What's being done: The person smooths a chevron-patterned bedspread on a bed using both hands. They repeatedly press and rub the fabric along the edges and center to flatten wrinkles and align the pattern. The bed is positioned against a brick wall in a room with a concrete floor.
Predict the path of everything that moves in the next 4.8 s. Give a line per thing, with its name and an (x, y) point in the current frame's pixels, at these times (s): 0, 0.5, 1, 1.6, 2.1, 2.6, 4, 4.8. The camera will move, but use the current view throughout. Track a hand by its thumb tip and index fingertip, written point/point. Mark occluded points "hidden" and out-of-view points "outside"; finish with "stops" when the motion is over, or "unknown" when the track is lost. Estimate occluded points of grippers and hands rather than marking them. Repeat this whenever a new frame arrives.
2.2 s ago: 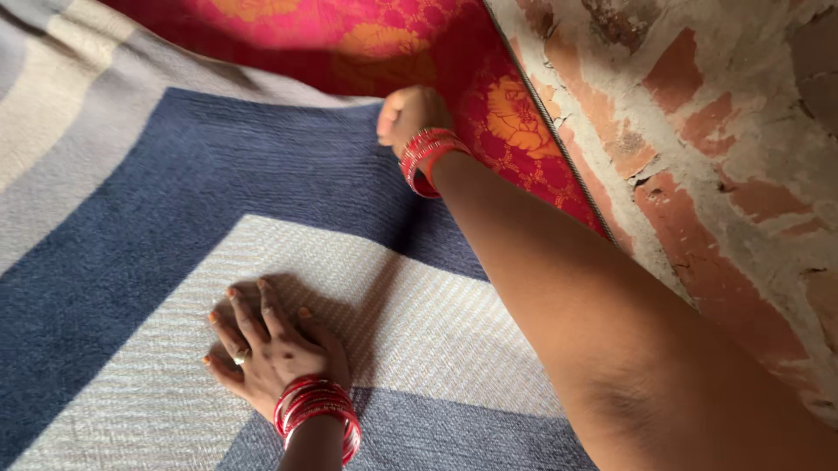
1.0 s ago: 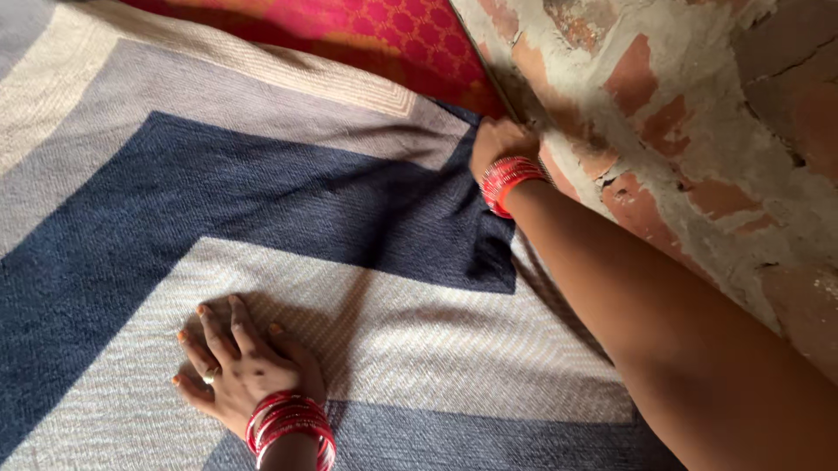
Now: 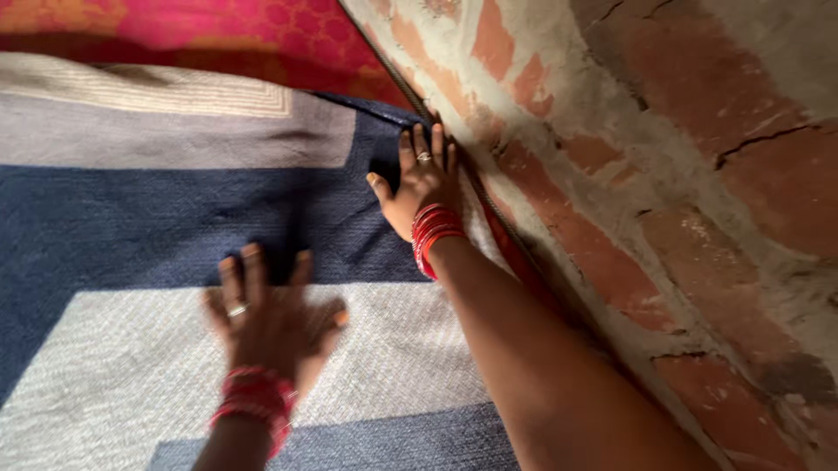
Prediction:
chevron-patterned bedspread: (196, 255) (248, 264) (263, 267) (297, 265) (306, 257) (300, 254) (292, 293) (341, 334)
left hand: (344, 316)/(304, 254) (417, 271)/(380, 212) (419, 271)/(375, 211) (407, 256)/(437, 216) (455, 229)/(464, 193) (457, 208)/(461, 180) (477, 285)/(467, 230) (518, 397)/(448, 286)
right hand: (370, 174)/(409, 131) (437, 295)/(462, 245) (434, 253)/(488, 196) (450, 245)/(487, 185) (461, 236)/(492, 189) (455, 242)/(486, 185) (480, 237)/(491, 213) (531, 349)/(557, 305)

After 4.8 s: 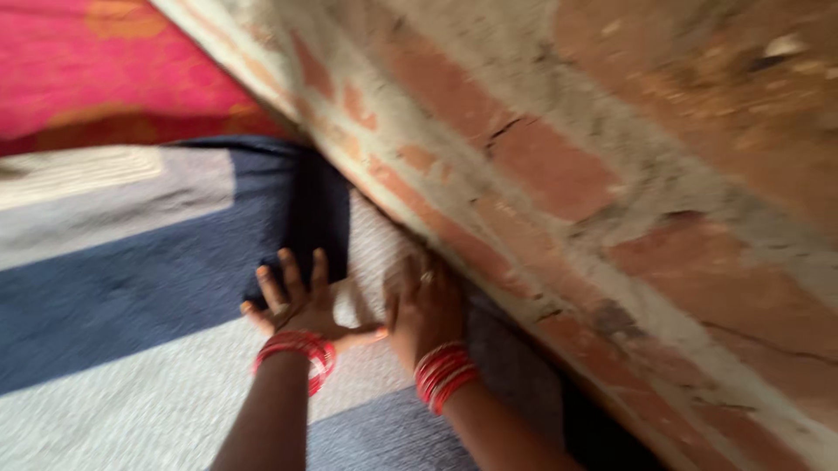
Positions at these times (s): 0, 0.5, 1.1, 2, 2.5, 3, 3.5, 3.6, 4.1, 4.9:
chevron-patterned bedspread: (196, 307) (239, 298) (349, 312) (405, 376) (405, 382) (410, 368) (399, 371) (398, 372) (378, 369) (162, 387)
left hand: (388, 335)/(320, 249) (392, 337)/(323, 256) (391, 329)/(316, 255) (403, 320)/(327, 248) (405, 326)/(326, 250) (403, 326)/(326, 248) (401, 333)/(322, 254) (402, 332)/(322, 254) (398, 321)/(321, 248) (374, 430)/(301, 345)
right hand: (391, 291)/(409, 248) (402, 328)/(442, 278) (397, 307)/(439, 280) (451, 325)/(498, 287) (443, 323)/(489, 289) (493, 360)/(530, 335) (502, 377)/(529, 340) (480, 413)/(522, 364) (460, 452)/(498, 386) (450, 404)/(494, 354)

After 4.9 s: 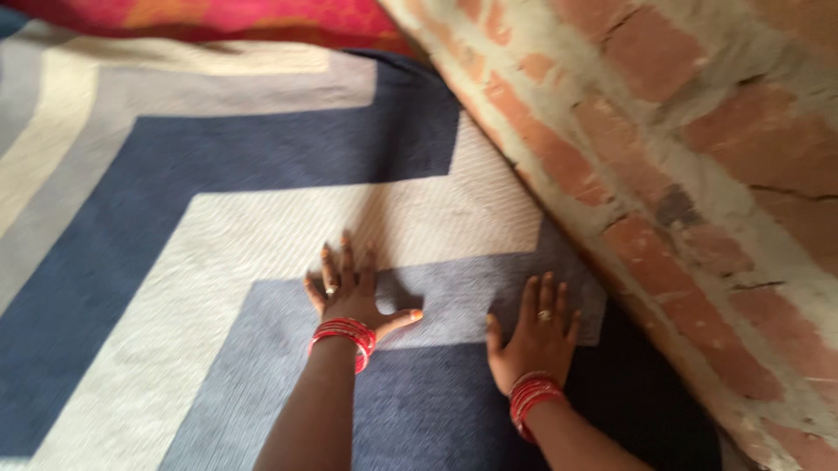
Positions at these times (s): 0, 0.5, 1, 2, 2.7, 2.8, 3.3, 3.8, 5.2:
chevron-patterned bedspread: (268, 249) (258, 227) (230, 228) (296, 305) (292, 380) (294, 385) (262, 435) outside outside
left hand: (422, 320)/(370, 245) (400, 317)/(334, 250) (396, 308)/(316, 259) (423, 349)/(339, 306) (457, 453)/(375, 400) (462, 465)/(379, 412) outside outside outside
right hand: (491, 315)/(537, 277) (504, 234)/(546, 199) (486, 193)/(503, 158) (419, 302)/(421, 252) (425, 423)/(416, 367) (428, 433)/(419, 376) outside/(427, 437) outside outside

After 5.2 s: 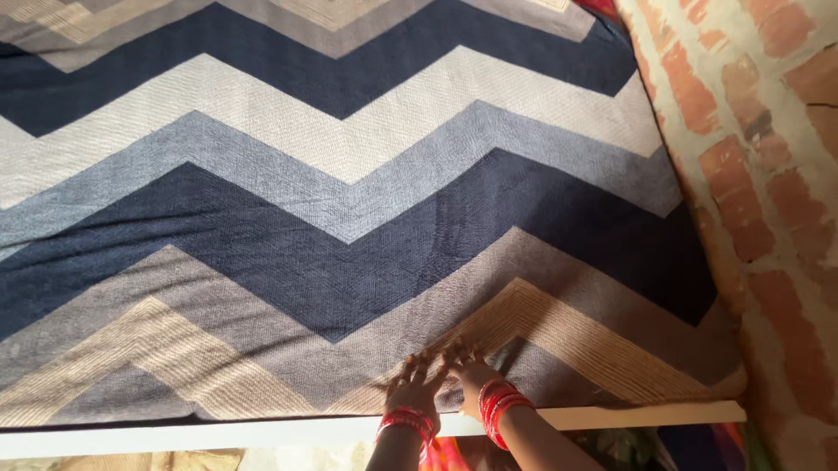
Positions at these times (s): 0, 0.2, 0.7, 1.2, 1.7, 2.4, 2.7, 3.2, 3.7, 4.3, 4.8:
chevron-patterned bedspread: (354, 196) (355, 199) (357, 208) (358, 208) (357, 207) (349, 203) (344, 216) (343, 211) (346, 214) (340, 212) (335, 212)
left hand: (424, 406)/(447, 360) (433, 392)/(445, 363) (437, 392)/(438, 370) (442, 399)/(441, 370) (456, 430)/(437, 383) (420, 356)/(421, 341) (412, 384)/(404, 318) (404, 387)/(403, 322) (352, 404)/(350, 334) (344, 397)/(353, 337) (355, 389)/(379, 348)
right hand: (470, 409)/(444, 355) (477, 384)/(445, 355) (475, 383)/(471, 365) (478, 380)/(471, 376) (474, 394)/(469, 389) (459, 369)/(449, 347) (457, 382)/(439, 307) (450, 376)/(437, 305) (396, 399)/(391, 324) (398, 399)/(390, 332) (431, 393)/(411, 339)

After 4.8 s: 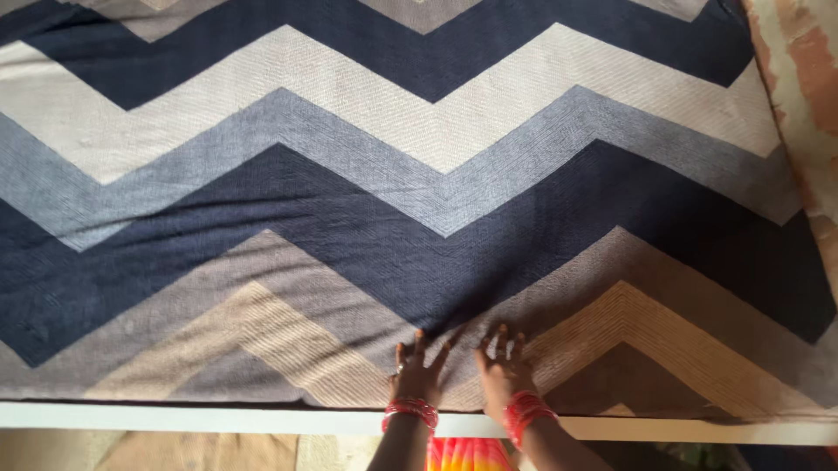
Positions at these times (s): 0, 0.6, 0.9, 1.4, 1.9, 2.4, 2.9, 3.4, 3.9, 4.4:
chevron-patterned bedspread: (419, 203) (425, 197) (424, 196) (423, 194) (412, 194) (393, 187) (354, 180) (348, 180) (338, 181) (328, 180)
left hand: (426, 378)/(451, 342) (431, 377)/(454, 341) (428, 373)/(454, 337) (426, 378)/(453, 334) (425, 373)/(450, 333) (369, 378)/(389, 339) (323, 385)/(334, 334) (294, 368)/(305, 319) (292, 355)/(307, 313) (232, 379)/(251, 313)
right hand: (501, 393)/(484, 337) (506, 388)/(489, 337) (507, 389)/(491, 332) (498, 392)/(489, 330) (499, 385)/(487, 327) (474, 403)/(482, 334) (353, 409)/(357, 339) (325, 404)/(326, 321) (317, 402)/(316, 312) (279, 372)/(309, 306)

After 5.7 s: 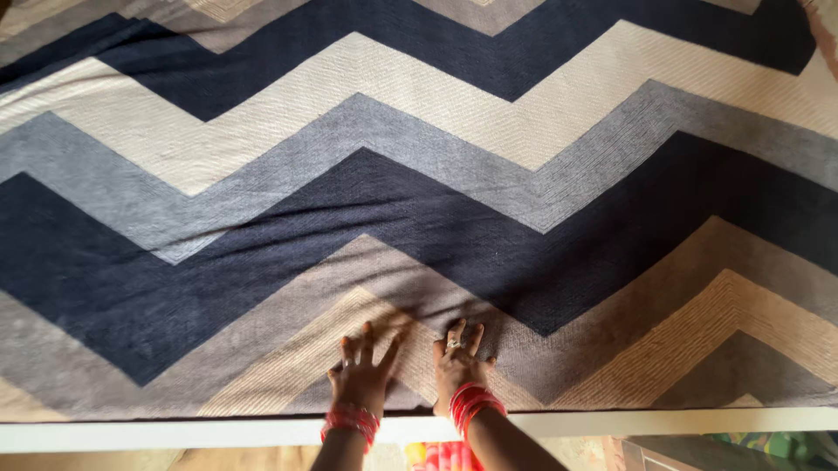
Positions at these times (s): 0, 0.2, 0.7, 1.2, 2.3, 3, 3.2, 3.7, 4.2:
chevron-patterned bedspread: (432, 199) (419, 201) (369, 211) (370, 217) (404, 186) (406, 167) (400, 161) (391, 160) (383, 161)
left hand: (385, 372)/(399, 336) (344, 398)/(346, 333) (243, 434)/(270, 347) (234, 413)/(268, 349) (350, 420)/(374, 333) (313, 396)/(326, 317) (301, 390)/(325, 316) (303, 384)/(324, 315) (298, 379)/(321, 318)
right hand: (443, 412)/(452, 336) (401, 403)/(429, 331) (298, 447)/(294, 355) (289, 447)/(287, 354) (404, 425)/(393, 334) (357, 400)/(348, 315) (364, 393)/(348, 313) (363, 380)/(344, 312) (361, 395)/(345, 316)

